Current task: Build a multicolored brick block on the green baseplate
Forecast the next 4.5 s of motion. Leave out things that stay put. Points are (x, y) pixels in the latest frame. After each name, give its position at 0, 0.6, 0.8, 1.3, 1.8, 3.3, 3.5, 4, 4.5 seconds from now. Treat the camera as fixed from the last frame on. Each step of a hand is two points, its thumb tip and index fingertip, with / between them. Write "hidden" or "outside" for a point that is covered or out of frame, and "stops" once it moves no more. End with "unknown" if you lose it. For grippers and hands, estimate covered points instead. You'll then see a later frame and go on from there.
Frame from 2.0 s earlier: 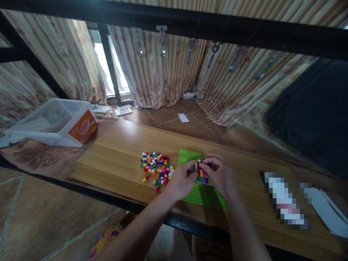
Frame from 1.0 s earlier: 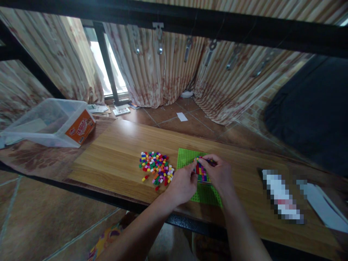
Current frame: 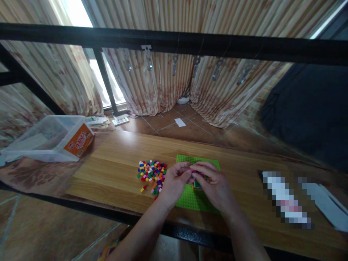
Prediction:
left hand: (195, 171)/(192, 167) (193, 174)/(196, 167) (189, 172)/(191, 165) (194, 181)/(197, 166) (196, 183)/(198, 168) (196, 183)/(197, 168) (196, 184)/(198, 168) (194, 183)/(197, 168) (147, 180)/(143, 177)
right hand: (194, 174)/(189, 170) (198, 174)/(191, 172) (207, 169)/(201, 167) (205, 168)/(199, 165) (202, 170)/(198, 171) (205, 164)/(205, 161) (201, 164)/(202, 161) (199, 164)/(199, 163) (174, 195)/(172, 180)

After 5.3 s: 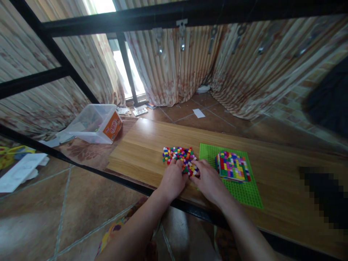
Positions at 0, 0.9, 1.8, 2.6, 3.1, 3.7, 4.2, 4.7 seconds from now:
handful of small multicolored bricks: (185, 169) (188, 171) (190, 171) (193, 173) (192, 173) (195, 171) (191, 170) (187, 166)
left hand: (184, 175)/(185, 169) (185, 176)/(187, 170) (188, 175)/(192, 168) (188, 178)/(194, 171) (189, 179)/(195, 171) (192, 173)/(196, 172) (190, 177)/(199, 171) (189, 176)/(195, 159)
right hand: (193, 176)/(189, 163) (193, 178)/(187, 166) (194, 176)/(188, 168) (197, 178)/(191, 171) (198, 176)/(191, 171) (196, 177)/(190, 171) (194, 172)/(189, 169) (196, 163)/(187, 158)

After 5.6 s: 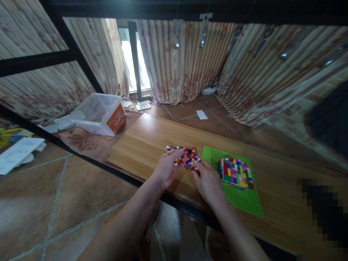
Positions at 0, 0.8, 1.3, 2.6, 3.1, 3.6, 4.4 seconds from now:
handful of small multicolored bricks: (179, 161) (181, 162) (178, 163) (170, 156) stops
left hand: (184, 152)/(184, 153) (185, 152)/(186, 156) (181, 152)/(186, 153) (171, 147)/(173, 147) (168, 145)/(170, 146) stops
right hand: (194, 170)/(190, 169) (195, 166)/(191, 166) (184, 160)/(177, 158) (190, 149)/(188, 150) (200, 149)/(196, 149) (199, 148)/(195, 150) (196, 165)/(193, 162)

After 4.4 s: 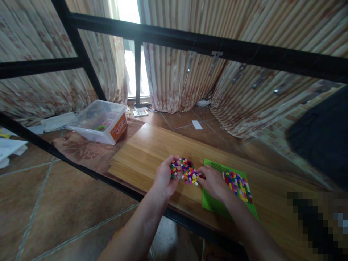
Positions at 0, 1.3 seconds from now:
handful of small multicolored bricks: (175, 170) (185, 173)
left hand: (174, 157)/(178, 159) (183, 160)/(186, 160)
right hand: (199, 178)/(196, 175) (196, 166)/(192, 163)

